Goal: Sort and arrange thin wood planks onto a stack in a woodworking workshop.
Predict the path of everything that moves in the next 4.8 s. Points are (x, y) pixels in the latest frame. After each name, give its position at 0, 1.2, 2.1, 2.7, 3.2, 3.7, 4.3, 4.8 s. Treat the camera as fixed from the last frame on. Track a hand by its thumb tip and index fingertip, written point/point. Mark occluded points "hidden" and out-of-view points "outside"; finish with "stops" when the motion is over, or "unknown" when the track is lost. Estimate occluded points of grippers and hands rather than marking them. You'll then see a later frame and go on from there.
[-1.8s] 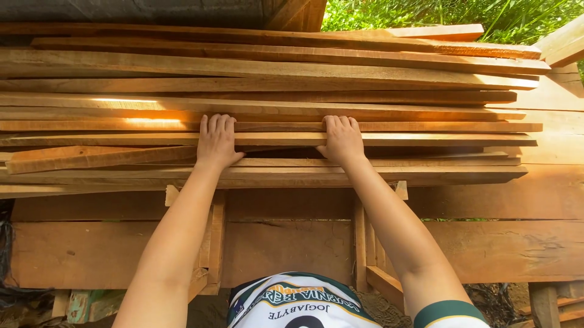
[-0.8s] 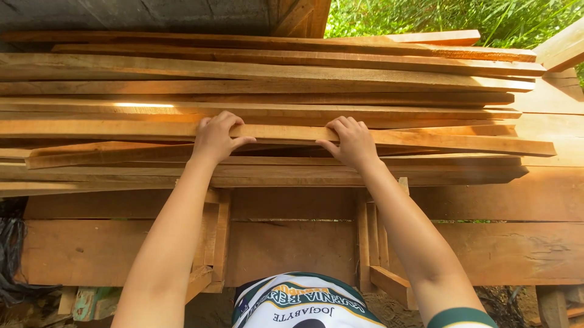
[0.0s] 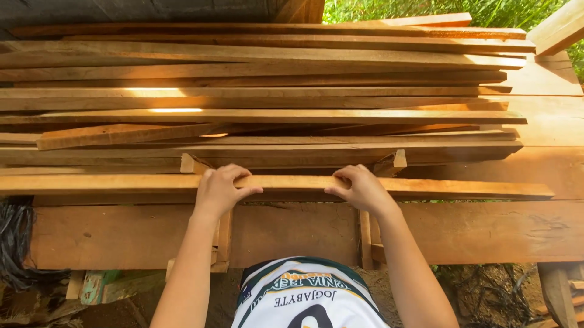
light orange wood plank: (287, 182) (287, 204) (284, 234) (285, 236) (287, 245) stops
long pale wood plank: (269, 116) (269, 116) (269, 116) (269, 116) (269, 116) (283, 124) (295, 125) (290, 206)
left hand: (260, 190)/(249, 177) (264, 210)/(258, 199) (259, 241)/(252, 231) (260, 239)/(253, 232) (261, 136)/(249, 117) (252, 134)/(241, 120) (280, 135)/(263, 124) (295, 209)/(280, 209)
right hand: (330, 191)/(336, 179) (314, 210)/(322, 198) (307, 240)/(321, 233) (309, 230)/(317, 228) (307, 134)/(317, 121) (308, 134)/(315, 117) (309, 130)/(323, 116) (300, 212)/(311, 208)

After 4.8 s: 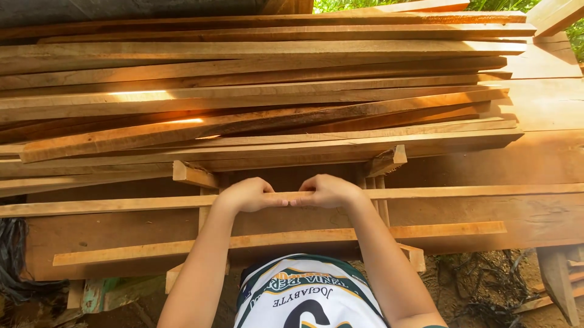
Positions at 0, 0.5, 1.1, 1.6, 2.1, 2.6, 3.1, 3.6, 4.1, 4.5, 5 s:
long pale wood plank: (281, 199) (265, 188) stops
orange plank with a knot: (274, 125) (274, 125) (274, 125) (270, 116) (266, 108) (271, 111) (260, 112) stops
tan wood plank: (255, 89) (255, 89) (255, 89) (255, 89) (255, 89) (255, 89) (265, 81) (258, 90) stops
wide pale curved plank: (263, 49) (263, 49) (263, 49) (263, 49) (263, 49) (263, 49) (263, 49) (263, 49) (268, 43) (260, 65) (260, 65)
left hand: (286, 202)/(271, 202) (277, 194)/(275, 185) (281, 177)/(274, 172) (269, 138)/(257, 116) (263, 116)/(249, 107) (264, 121)/(248, 111) (262, 114)/(251, 98) (257, 60)/(228, 28) (258, 45)/(232, 44) (236, 31)/(224, 39) (259, 47)/(232, 26)
right hand: (291, 204)/(302, 200) (291, 195)/(296, 183) (293, 172)/(299, 169) (302, 130)/(312, 109) (307, 114)/(319, 111) (313, 114)/(323, 99) (311, 109)/(327, 76) (304, 56)/(322, 28) (294, 59)/(318, 36) (311, 39)/(327, 12) (323, 44)/(341, 27)

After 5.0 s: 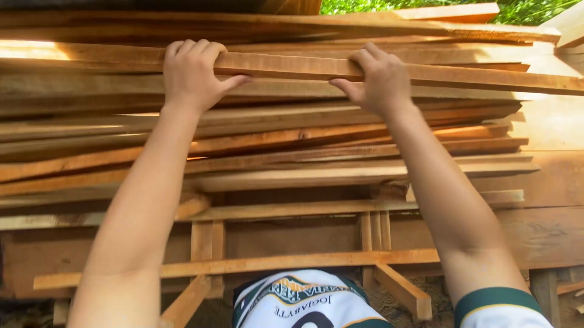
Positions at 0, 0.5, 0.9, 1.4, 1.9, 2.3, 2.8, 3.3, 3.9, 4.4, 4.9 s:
reddish-brown saw-marked plank: (287, 67) (280, 203) (271, 236) (276, 238) (280, 243) (281, 257) (283, 254) (282, 255) (284, 257) (281, 252) (285, 259)
left hand: (254, 78)/(221, 51) (241, 220)/(219, 200) (256, 247)/(244, 232) (257, 244)/(247, 229) (263, 247)/(249, 231) (260, 266)/(248, 246) (260, 264)/(250, 242) (261, 269)/(249, 243) (265, 274)/(251, 244) (259, 268)/(250, 241) (270, 265)/(256, 244)
right hand: (330, 78)/(352, 59) (327, 210)/(339, 188) (321, 242)/(326, 226) (317, 241)/(320, 226) (308, 247)/(316, 230) (309, 261)/(318, 246) (296, 259)/(309, 248) (296, 258)/(304, 244) (293, 272)/(303, 245) (301, 268)/(303, 240) (296, 266)/(309, 243)

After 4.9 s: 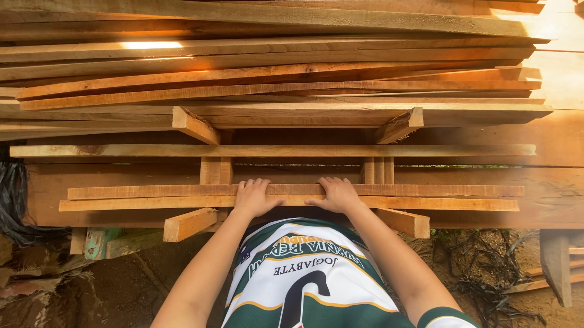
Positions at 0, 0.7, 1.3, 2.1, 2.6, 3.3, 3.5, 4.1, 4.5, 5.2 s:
orange plank with a knot: (270, 71) (270, 71) (278, 73) (282, 70) (288, 78) (296, 70) (292, 116) (293, 175) stops
left hand: (281, 200)/(268, 183) (280, 181)/(276, 172) (265, 86)/(256, 76) (276, 80)/(259, 74) (274, 89)/(259, 81) (253, 86)/(232, 75) (257, 129)/(238, 116) (269, 180)/(261, 172) (266, 178)/(259, 173) (274, 194)/(261, 176)
right hand: (307, 200)/(319, 184) (316, 158)/(321, 156) (332, 81)/(339, 72) (324, 84)/(337, 66) (321, 88)/(336, 73) (312, 79)/(343, 82) (313, 122)/(345, 138) (311, 180)/(325, 169) (314, 179)/(326, 171) (311, 184)/(323, 176)

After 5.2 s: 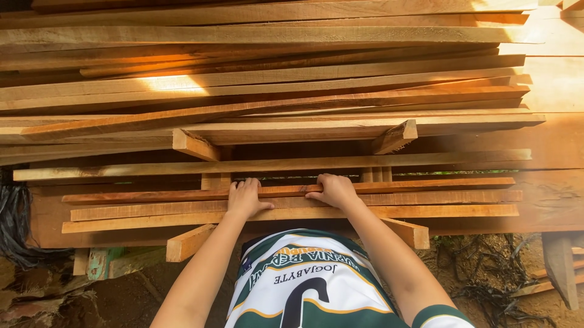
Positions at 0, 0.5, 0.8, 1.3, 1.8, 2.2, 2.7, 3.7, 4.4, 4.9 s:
long pale wood plank: (273, 165) (273, 165) (273, 165) (273, 165) (273, 165) (273, 165) (273, 165) (273, 165) (271, 174) (273, 197)
left hand: (272, 205)/(258, 188) (272, 202)/(258, 184) (279, 210)/(258, 180) (279, 212)/(250, 186) (282, 211)/(254, 185) (279, 212)/(260, 180) (277, 231)/(263, 185) (269, 226)/(262, 188) (259, 181)/(258, 168) (262, 206)/(262, 191)
right hand: (308, 195)/(320, 186) (307, 191)/(319, 180) (301, 192)/(319, 183) (299, 195)/(319, 188) (297, 195)/(316, 187) (299, 194)/(317, 187) (293, 224)/(301, 183) (302, 223)/(303, 184) (312, 179)/(318, 167) (317, 202)/(321, 188)

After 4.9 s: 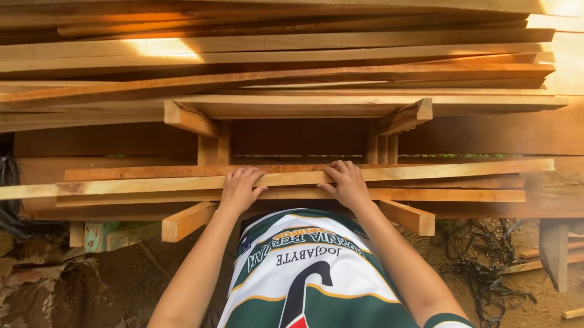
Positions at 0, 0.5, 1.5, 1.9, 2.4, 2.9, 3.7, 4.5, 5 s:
long pale wood plank: (276, 179) (277, 197) (280, 194) (280, 192) (278, 192) (279, 192) stops
left hand: (263, 189)/(264, 173) (267, 205)/(264, 190) (268, 204)/(269, 187) (269, 201)/(271, 186) (273, 203)/(273, 186) (298, 198)/(280, 161) (284, 152)/(280, 142) (259, 89)/(247, 77) (269, 54)/(255, 32)
right hand: (320, 186)/(324, 171) (323, 205)/(327, 190) (317, 203)/(319, 187) (304, 186)/(310, 170) (289, 171)/(302, 165) (292, 171)/(314, 162) (313, 142)/(318, 135) (326, 86)/(333, 69) (327, 48)/(340, 24)

